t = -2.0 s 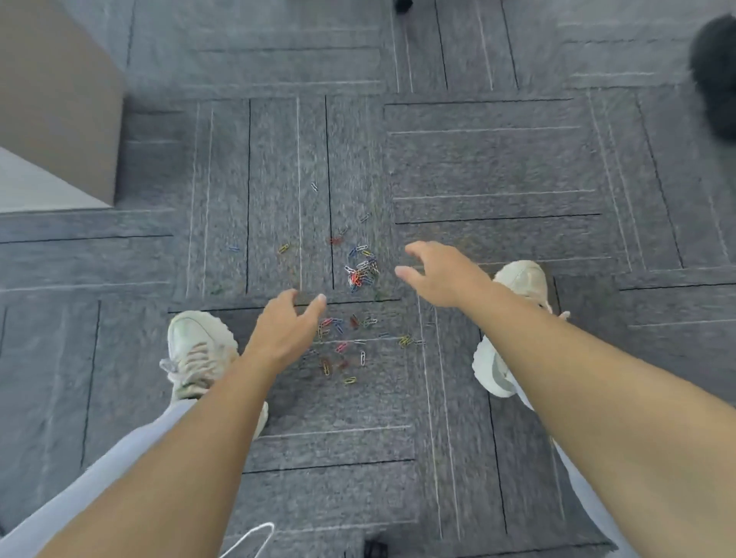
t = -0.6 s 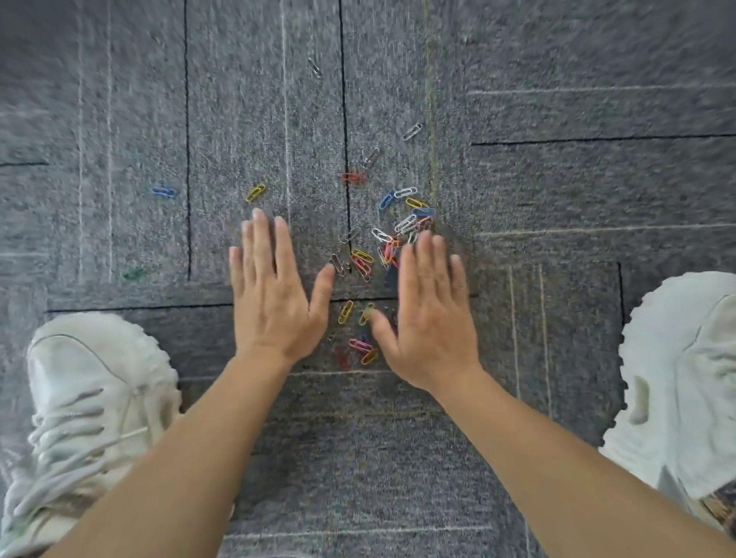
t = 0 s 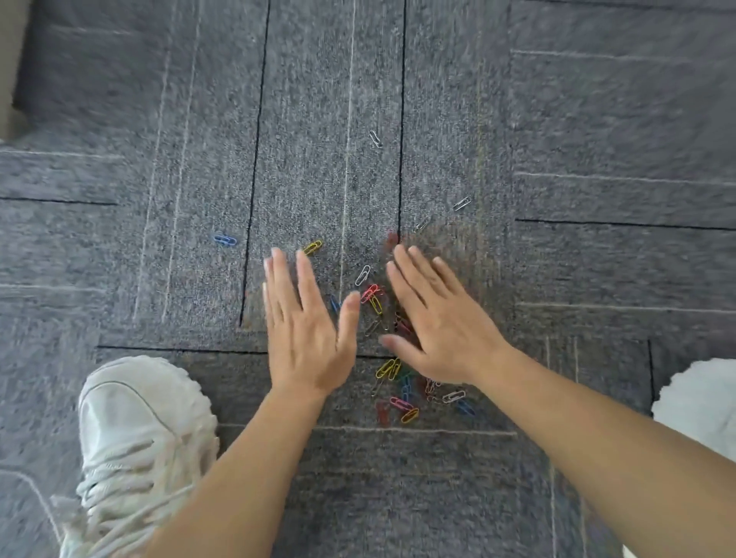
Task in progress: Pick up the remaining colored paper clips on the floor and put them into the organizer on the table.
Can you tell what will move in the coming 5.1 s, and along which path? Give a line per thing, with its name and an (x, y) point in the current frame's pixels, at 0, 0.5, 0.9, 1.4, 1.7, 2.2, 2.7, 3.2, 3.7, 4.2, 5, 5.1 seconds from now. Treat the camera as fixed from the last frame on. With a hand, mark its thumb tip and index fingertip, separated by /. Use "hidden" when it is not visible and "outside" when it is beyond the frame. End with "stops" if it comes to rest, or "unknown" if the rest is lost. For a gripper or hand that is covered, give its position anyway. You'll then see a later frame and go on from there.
bunch of colored paper clips: (393, 334) (418, 329) (409, 311) (409, 311) (429, 299) (427, 354) (461, 356) (398, 368) (379, 319) (511, 300) (562, 313) (563, 309)
left hand: (347, 288)/(290, 250) (400, 289)/(372, 246) (339, 296)/(274, 277) (377, 310)/(314, 276) (462, 356)/(409, 296) (415, 406)/(360, 345) (461, 315)/(420, 268) (352, 357)/(305, 293) (349, 358)/(307, 294) (413, 326)/(385, 282) (521, 370)/(505, 317) (517, 381)/(501, 325)
right hand: (384, 331)/(398, 261) (389, 244)/(391, 203) (340, 208)/(343, 161) (515, 327)/(501, 281) (482, 276)/(494, 211) (455, 372)/(431, 315) (478, 448)/(501, 325) (383, 402)/(379, 312) (379, 306)/(395, 307) (485, 274)/(485, 286) (555, 280)/(544, 298) (555, 282)/(545, 298)

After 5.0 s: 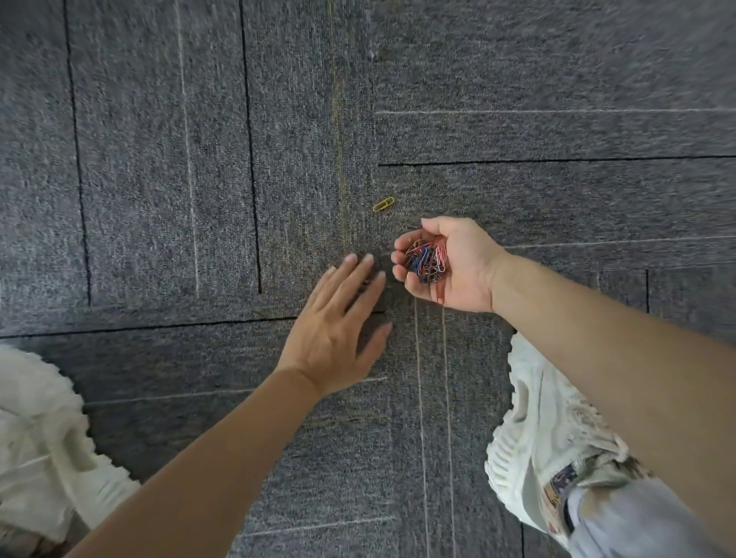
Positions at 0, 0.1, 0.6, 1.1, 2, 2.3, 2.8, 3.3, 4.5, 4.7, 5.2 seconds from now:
bunch of colored paper clips: (425, 260) (428, 256) (440, 244) (486, 247) (465, 239) (466, 241) (422, 228) (389, 233) hidden hidden hidden
small bunch of colored paper clips: hidden hidden hidden hidden (384, 287) (356, 269) (305, 237) (286, 245) hidden hidden hidden
left hand: (386, 320)/(375, 269) (382, 330)/(369, 277) (397, 297)/(359, 235) (427, 247)/(428, 214) (406, 263)/(375, 275) (340, 187)/(330, 207) (320, 196)/(324, 216) (296, 215)/(313, 229) unknown
right hand: (417, 227)/(396, 247) (419, 229)/(399, 247) (441, 220)/(424, 223) (486, 223)/(469, 225) (470, 208)/(451, 221) (471, 212)/(455, 222) (427, 204)/(409, 200) (385, 196)/(371, 203) unknown

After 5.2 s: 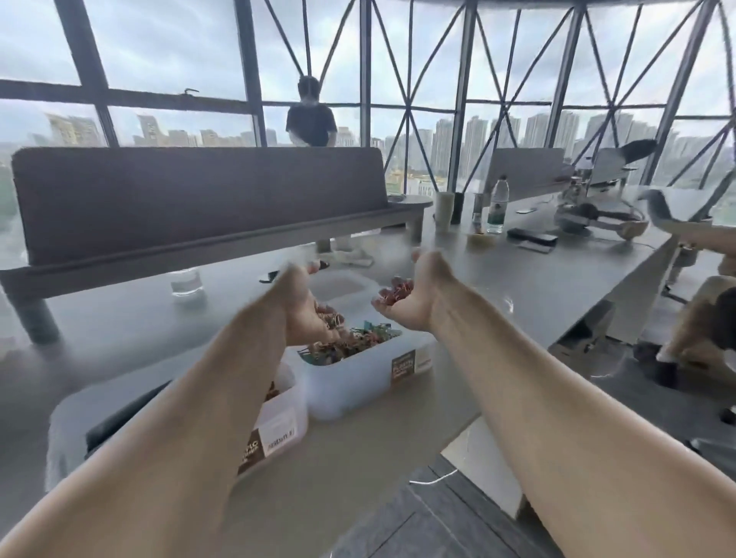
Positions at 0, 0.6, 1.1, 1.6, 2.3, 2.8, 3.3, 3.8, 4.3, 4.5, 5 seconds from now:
bunch of colored paper clips: (396, 292) (357, 336) hidden hidden hidden hidden hidden hidden hidden hidden hidden
left hand: (325, 271)/(334, 306) (345, 257)/(351, 278) outside outside outside outside outside outside outside outside outside
right hand: (402, 261)/(385, 273) (406, 240)/(391, 270) outside outside outside outside outside outside outside outside outside

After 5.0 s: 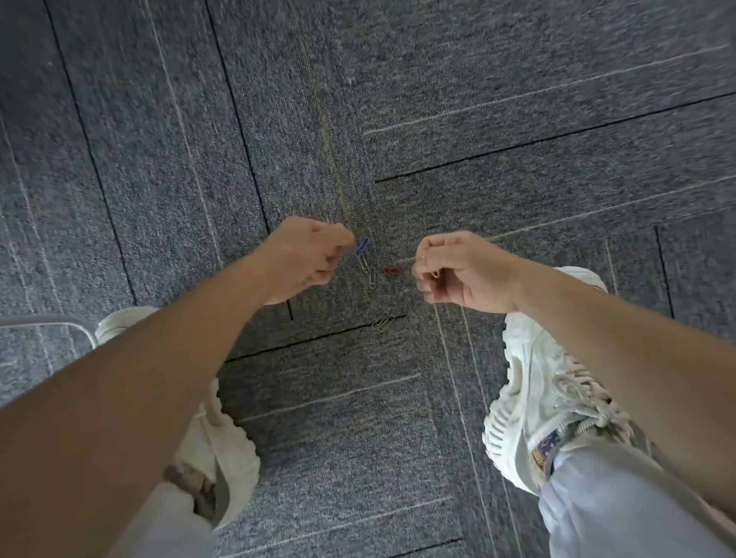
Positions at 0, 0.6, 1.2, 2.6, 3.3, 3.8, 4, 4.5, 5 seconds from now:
few colored paper clips: hidden (305, 285) hidden hidden hidden (290, 276) (300, 280) (326, 289) (350, 297)
few colored paper clips: (436, 274) (426, 270) hidden hidden hidden hidden (424, 281) (450, 267) (438, 274)
left hand: (350, 238)/(342, 254) (318, 271)/(312, 275) (375, 240)/(357, 251) (372, 264)/(357, 267) (337, 275)/(341, 265) (320, 256)/(299, 263) (355, 289)/(337, 291) (398, 327)/(386, 331) (365, 288)/(357, 288)
right hand: (413, 276)/(429, 271) (394, 239)/(418, 255) (386, 278)/(398, 283) (414, 288)/(423, 279) (377, 313)/(382, 314) (375, 311)/(384, 311) (417, 281)/(419, 272) (442, 263)/(434, 263) (426, 255)/(425, 260)

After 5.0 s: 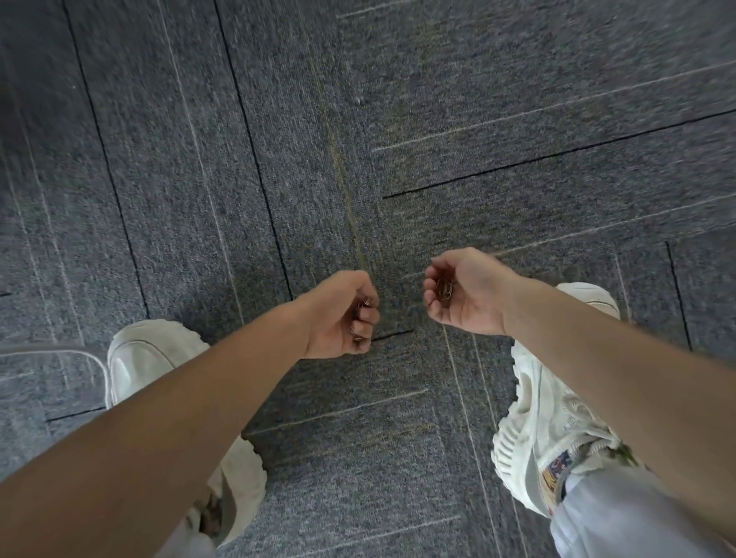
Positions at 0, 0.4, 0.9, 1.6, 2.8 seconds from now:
few colored paper clips: (358, 311) (340, 295) hidden hidden hidden
few colored paper clips: (445, 289) (437, 271) hidden hidden hidden
left hand: (373, 302)/(364, 303) (348, 289)/(344, 285) unknown
right hand: (433, 269)/(432, 275) (422, 248)/(420, 258) unknown

